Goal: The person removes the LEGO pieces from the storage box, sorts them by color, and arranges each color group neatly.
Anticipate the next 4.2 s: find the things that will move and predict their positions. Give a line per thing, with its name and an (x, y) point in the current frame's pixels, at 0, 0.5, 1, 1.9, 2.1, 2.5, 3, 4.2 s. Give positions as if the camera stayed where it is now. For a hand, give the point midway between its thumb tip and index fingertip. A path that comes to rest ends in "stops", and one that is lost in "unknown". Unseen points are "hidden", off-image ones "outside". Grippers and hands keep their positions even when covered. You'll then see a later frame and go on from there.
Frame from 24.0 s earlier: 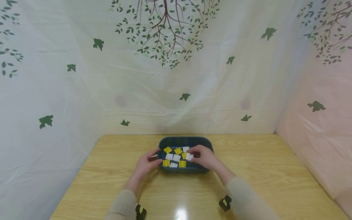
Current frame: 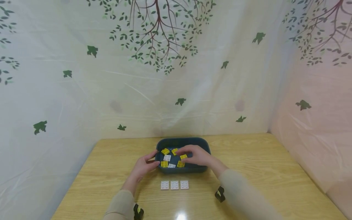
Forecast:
white LEGO brick: (172, 166) (172, 166) (172, 166) (172, 165) (172, 165) (173, 164) (175, 160) (188, 159)
right hand: (179, 157) (174, 158) (172, 164) (173, 164) (173, 164) (173, 163) (175, 159) (189, 159)

